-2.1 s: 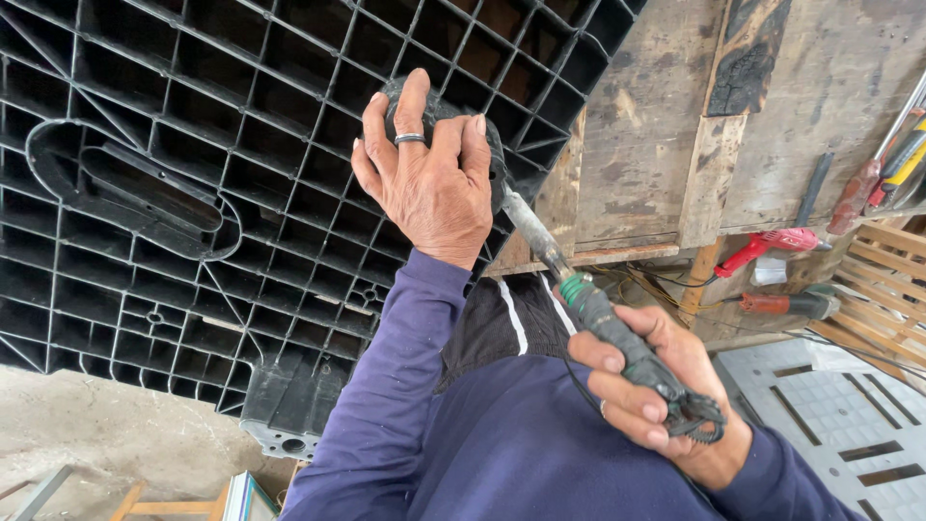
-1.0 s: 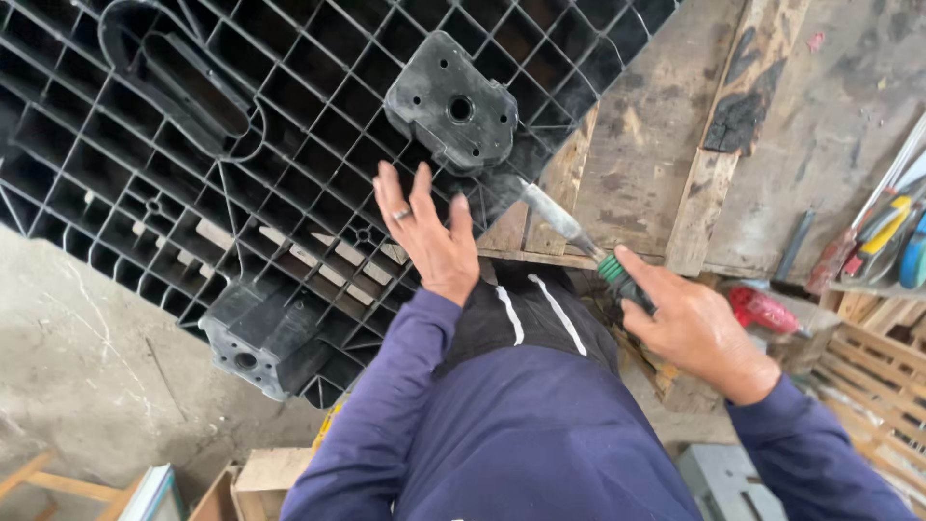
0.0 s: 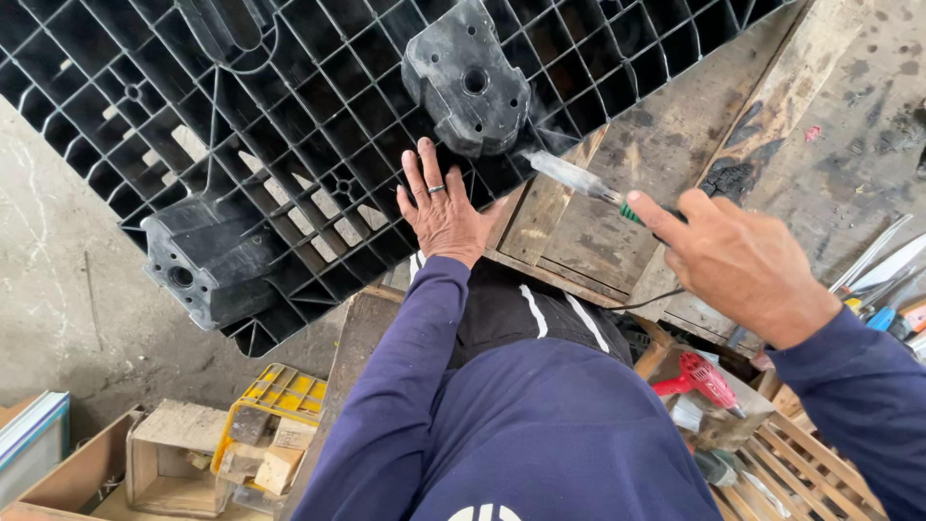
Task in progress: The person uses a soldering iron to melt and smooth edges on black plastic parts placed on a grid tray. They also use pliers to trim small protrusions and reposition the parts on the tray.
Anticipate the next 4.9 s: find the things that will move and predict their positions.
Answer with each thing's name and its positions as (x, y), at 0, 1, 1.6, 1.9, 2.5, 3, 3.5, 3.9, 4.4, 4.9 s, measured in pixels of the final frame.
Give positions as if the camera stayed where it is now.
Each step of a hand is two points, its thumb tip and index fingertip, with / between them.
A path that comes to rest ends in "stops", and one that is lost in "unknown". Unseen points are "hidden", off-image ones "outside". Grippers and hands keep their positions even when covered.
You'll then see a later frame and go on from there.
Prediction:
soldering iron with green collar and taped handle: (628, 210) (617, 154) (609, 185) (600, 182) (659, 197) (617, 208) (572, 252) (528, 213) (530, 187) (527, 194)
left hand: (505, 200)/(452, 173) (509, 196)/(456, 171) (508, 197)/(456, 169) (509, 198)/(456, 165) (505, 197)/(453, 169) (498, 197)/(444, 171) (475, 58)/(460, 20) (556, 29)/(546, 18) stops
right hand: (673, 253)/(632, 193) (693, 175)/(619, 145) (669, 214)/(608, 179) (656, 220)/(601, 179) (682, 237)/(659, 178) (650, 245)/(624, 191) (611, 268)/(582, 256) (569, 216)/(524, 208) (565, 189)/(525, 165) (566, 195)/(524, 176)

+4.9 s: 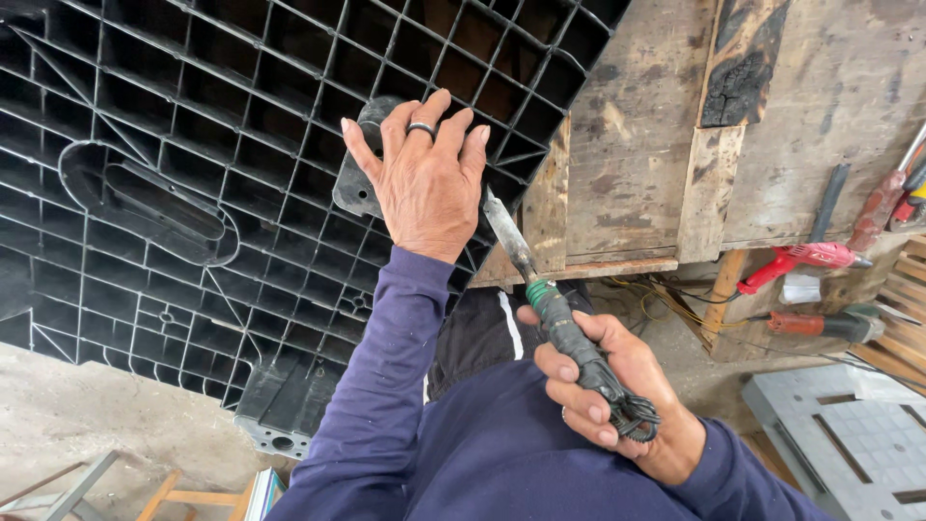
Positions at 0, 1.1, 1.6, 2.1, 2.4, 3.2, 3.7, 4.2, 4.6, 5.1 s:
soldering iron with green collar and taped handle: (540, 292) outside outside outside outside stops
black plastic grid pallet: (239, 188) (239, 188) (239, 188) (239, 188) (239, 188) (239, 188) (239, 188) (304, 312) (296, 315) (301, 306)
left hand: (483, 126)/(465, 113) (879, 251)/(893, 223) (862, 164)/(866, 136) (852, 156)/(858, 130) (864, 136)/(864, 111) outside (670, 44)/(668, 4) (605, 218)/(601, 183) (540, 288)/(482, 274) (606, 278)/(567, 248)
right hand: (579, 311)/(526, 311) outside outside (925, 87)/outside (862, 105)/(882, 68) (733, 8)/outside outside (594, 95)/outside (585, 121)/(643, 28) (579, 112)/(638, 26)

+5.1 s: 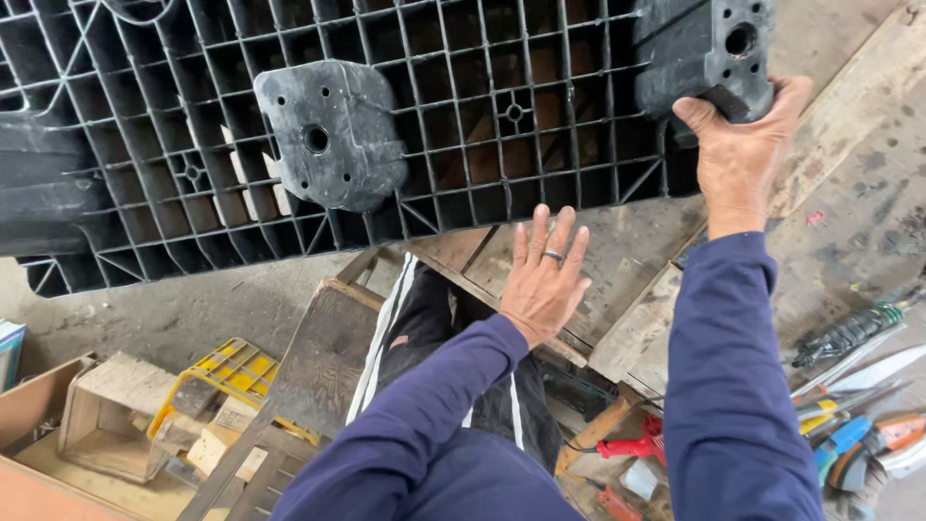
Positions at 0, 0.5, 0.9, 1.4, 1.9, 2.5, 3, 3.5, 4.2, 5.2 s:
black plastic grid pallet: (362, 94) (374, 102) (444, 57) outside outside outside outside outside outside outside
left hand: (585, 283)/(581, 229) (572, 276)/(567, 224) (587, 199)/(544, 125) (558, 235)/(509, 168) (556, 249)/(511, 174) (516, 306)/(506, 219) (309, 318)/(305, 230) (229, 237)/(174, 217) (405, 203)/(313, 145) (411, 224)/(395, 203)
right hand: (679, 116)/(750, 93) (684, 120)/(756, 99) (542, 241)/(595, 231) (486, 306)/(530, 274) (548, 288)/(567, 270) (566, 305)/(579, 298) (368, 333)/(384, 328) (300, 271)/(307, 267) (492, 90)/(517, 96) (521, 262)/(538, 239)

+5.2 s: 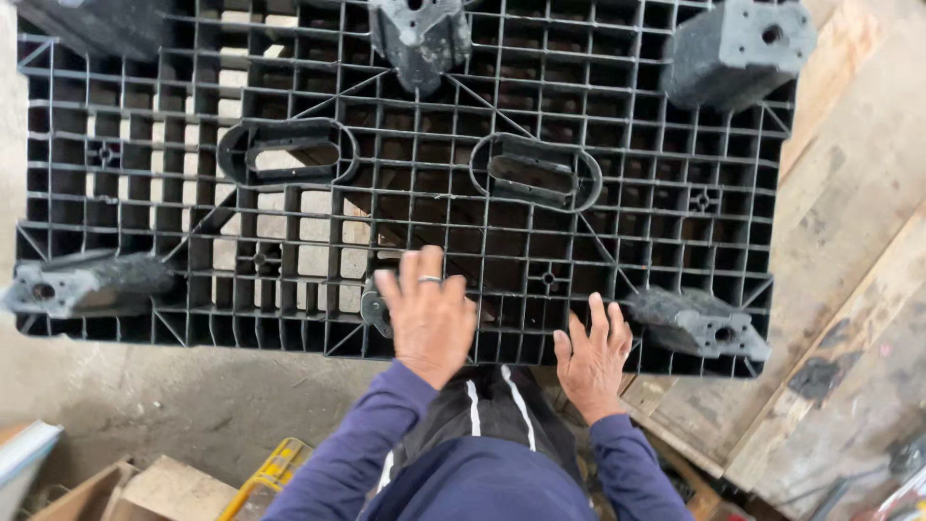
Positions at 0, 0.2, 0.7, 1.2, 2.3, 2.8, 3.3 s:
black plastic grid pallet: (412, 130) (357, 133) (352, 122) (307, 105) (251, 89) (196, 101) (50, 204)
left hand: (466, 305)/(451, 287) (526, 328)/(523, 294) (526, 349)/(501, 297) (516, 312)/(489, 280) (348, 223)/(334, 218) (281, 230)/(286, 223) (134, 317)/(127, 297)
right hand: (554, 331)/(568, 311) (528, 329)/(536, 309) (706, 295)/(705, 295) (696, 295)/(684, 285) (573, 212)/(556, 172) (368, 220)/(380, 163) (11, 347)/outside

